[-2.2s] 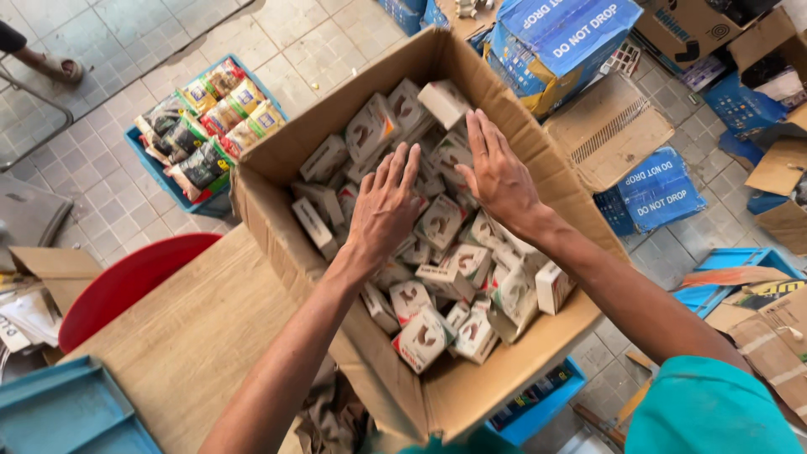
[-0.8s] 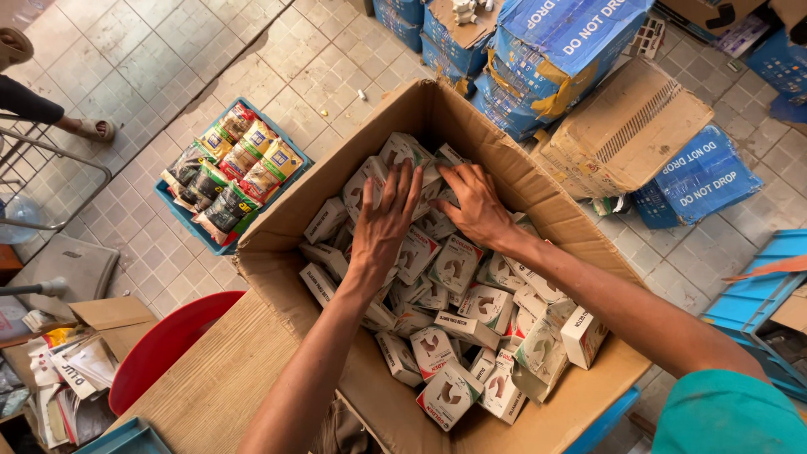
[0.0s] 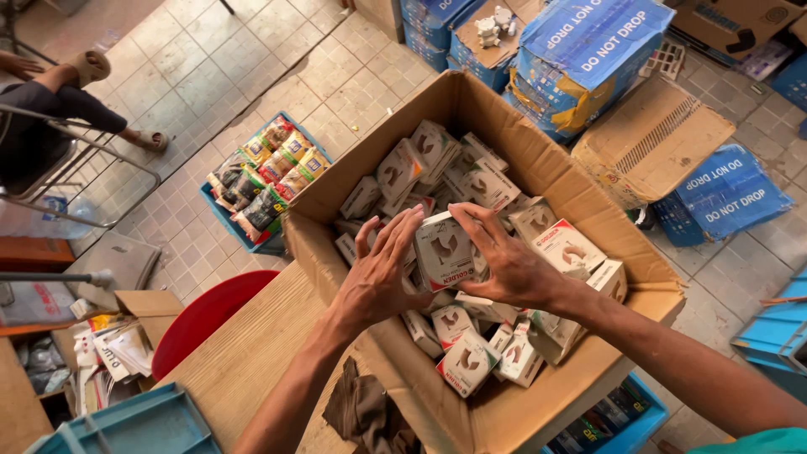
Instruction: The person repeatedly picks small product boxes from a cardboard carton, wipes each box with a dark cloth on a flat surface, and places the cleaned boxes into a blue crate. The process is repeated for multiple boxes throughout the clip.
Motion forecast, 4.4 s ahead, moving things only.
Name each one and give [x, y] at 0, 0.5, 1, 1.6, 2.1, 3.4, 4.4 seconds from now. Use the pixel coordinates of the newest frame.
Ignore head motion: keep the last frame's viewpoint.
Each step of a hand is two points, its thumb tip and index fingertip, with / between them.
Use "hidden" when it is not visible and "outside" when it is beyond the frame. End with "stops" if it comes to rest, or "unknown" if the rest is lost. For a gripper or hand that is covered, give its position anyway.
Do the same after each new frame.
small white Golden product box: [444, 251] outside outside outside outside outside hidden
dark brown cloth: [368, 414] [368, 414] [368, 414] [368, 414] [368, 414] outside outside
left hand: [429, 296]/[420, 215] outside/[244, 418] outside/[298, 441] outside outside outside outside
right hand: [457, 283]/[448, 209] outside/[275, 400] outside/[304, 440] outside/[321, 440] outside outside outside

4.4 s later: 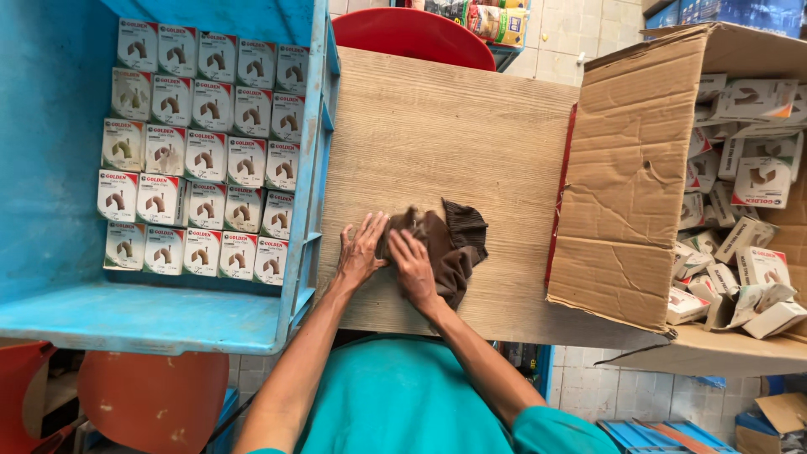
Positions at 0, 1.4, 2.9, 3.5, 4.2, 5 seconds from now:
dark brown cloth: [441, 250] [466, 259] [461, 269] [460, 261] [453, 262] [451, 256]
left hand: [385, 264]/[386, 217] [409, 269]/[415, 215] [416, 266]/[415, 213] [411, 267]/[421, 217] [394, 265]/[397, 220] [392, 267]/[398, 220]
right hand: [399, 256]/[387, 239] [449, 248]/[450, 233] [447, 262]/[449, 246] [424, 263]/[422, 247] [402, 258]/[395, 239] [410, 259]/[395, 242]

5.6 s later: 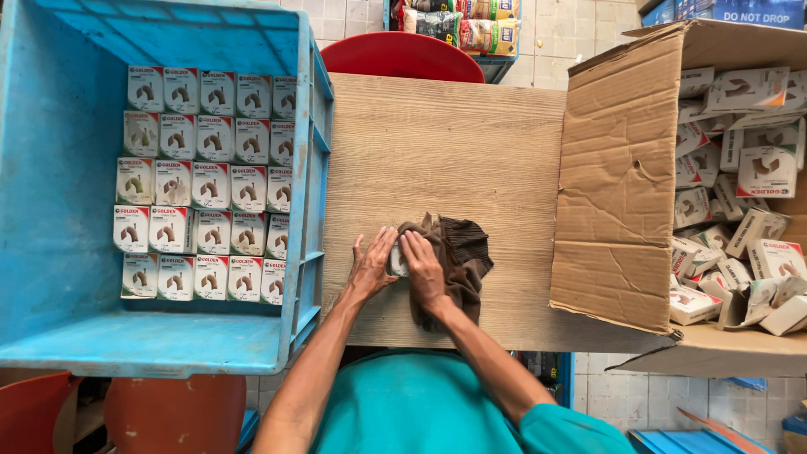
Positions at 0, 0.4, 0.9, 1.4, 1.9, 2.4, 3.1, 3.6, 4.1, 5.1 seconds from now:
small white Golden product box: [398, 259] [406, 256] [415, 252] [410, 248] [410, 252] [415, 250] [430, 257] [272, 244] [198, 234] [203, 227]
dark brown cloth: [451, 262] [449, 269] [456, 268] [456, 272] [454, 269] [477, 280] [474, 288] stops
left hand: [394, 281]/[397, 233] [389, 276]/[396, 232] [408, 277]/[413, 228] [412, 274]/[406, 226] [412, 275]/[409, 227] [411, 277]/[408, 221] [420, 293]/[409, 232] [259, 290]/[227, 206] [184, 265]/[177, 213] [255, 212]/[250, 174]
right hand: [411, 253]/[401, 237] [399, 263]/[391, 249] [450, 260]/[448, 245] [429, 268]/[424, 252] [425, 252]/[421, 234] [440, 288]/[452, 248] [446, 285]/[442, 229] [291, 285]/[265, 200] [206, 248]/[198, 209] [263, 230]/[281, 186]

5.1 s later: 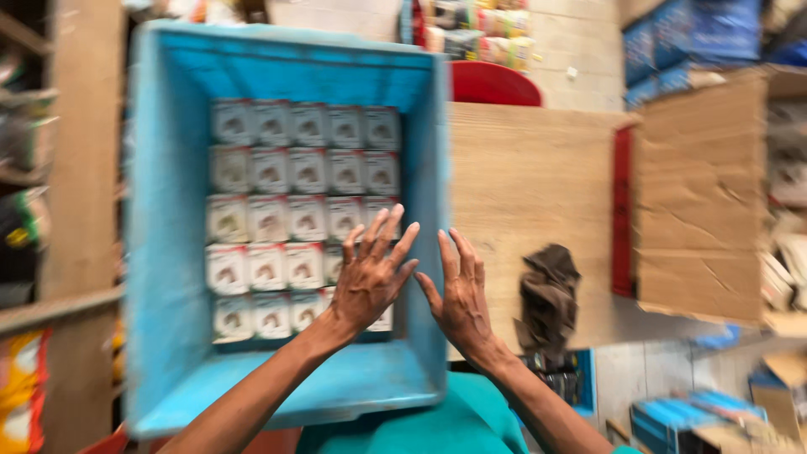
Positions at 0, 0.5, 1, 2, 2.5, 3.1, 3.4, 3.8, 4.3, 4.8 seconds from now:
small white Golden product box: [783, 167] [783, 167] [783, 167] [781, 177] outside [533, 274] [480, 277] [490, 275] [481, 275] [480, 275]
dark brown cloth: [550, 300] [550, 300] [550, 300] [550, 300] [550, 300] [550, 300] [550, 300] [550, 300] [547, 288] [538, 287]
left hand: [418, 262]/[418, 226] [709, 275]/[744, 253] [798, 230]/outside [763, 200]/[790, 147] outside [520, 303]/[521, 250] [462, 293]/[461, 272] [494, 309]/[480, 259] [481, 301]/[470, 254] [478, 303]/[469, 256]
right hand: [415, 276]/[439, 233] [734, 285]/[770, 260] outside [785, 210]/outside outside [548, 306]/[550, 250] [488, 296]/[502, 259] [497, 303]/[503, 269] [505, 307]/[498, 287] [521, 282]/[537, 258]

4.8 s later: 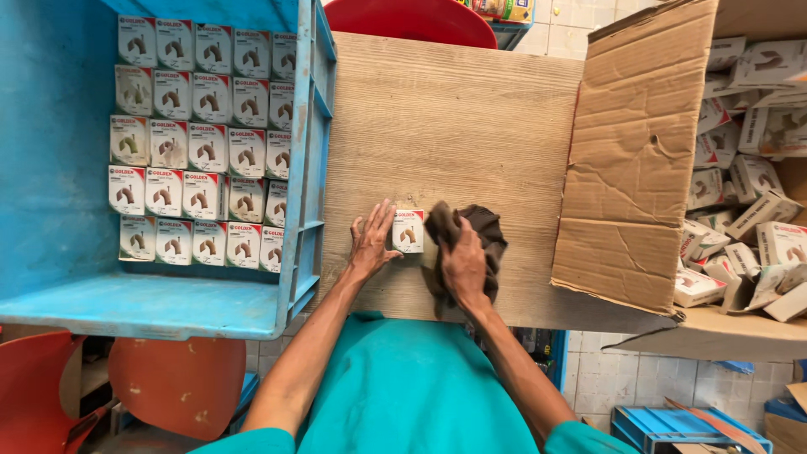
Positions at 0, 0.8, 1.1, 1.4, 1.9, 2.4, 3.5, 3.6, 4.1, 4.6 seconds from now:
dark brown cloth: [464, 252] [448, 243] [446, 247] [470, 245] [471, 249] [465, 251] [462, 257] [461, 258] [454, 250] [450, 248]
left hand: [400, 259]/[395, 208] [396, 256]/[394, 208] [394, 253]/[392, 209] [410, 261]/[412, 207] [413, 253]/[413, 204] [414, 254]/[415, 207] [409, 258]/[407, 204] [399, 256]/[391, 205] stops
right hand: [441, 243]/[462, 218] [413, 240]/[407, 225] [415, 250]/[405, 237] [453, 243]/[455, 224] [428, 243]/[423, 218] [421, 246]/[423, 225] [408, 255]/[419, 234] [409, 254]/[414, 237] [406, 242]/[406, 224] [408, 227]/[403, 214]

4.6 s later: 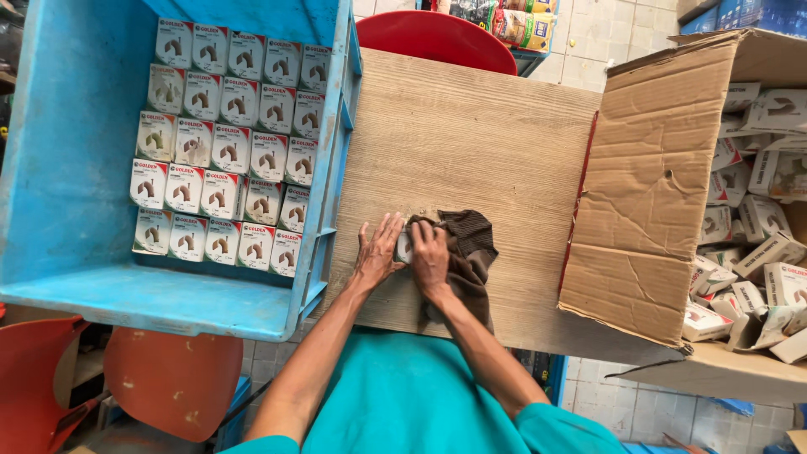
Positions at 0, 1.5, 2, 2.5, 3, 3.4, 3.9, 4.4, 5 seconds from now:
small white Golden product box: [405, 243] [425, 243] [424, 237] [423, 236] [418, 237] [455, 243] [388, 223] [241, 191] [242, 190]
dark brown cloth: [459, 261] [477, 268] [467, 268] [466, 276] [469, 284] stops
left hand: [401, 266]/[403, 220] [423, 266]/[430, 218] [427, 260]/[428, 215] [421, 260]/[425, 212] [405, 263]/[407, 213] [435, 274]/[445, 212] [377, 276]/[374, 181] [233, 221]/[236, 161] [228, 212]/[228, 164]
right hand: [419, 237]/[414, 224] [437, 244]/[436, 226] [434, 258]/[432, 239] [458, 278]/[454, 260] [428, 263]/[430, 212] [462, 274]/[469, 216] [402, 263]/[409, 192] [252, 196]/[255, 167] [260, 217]/[256, 154]

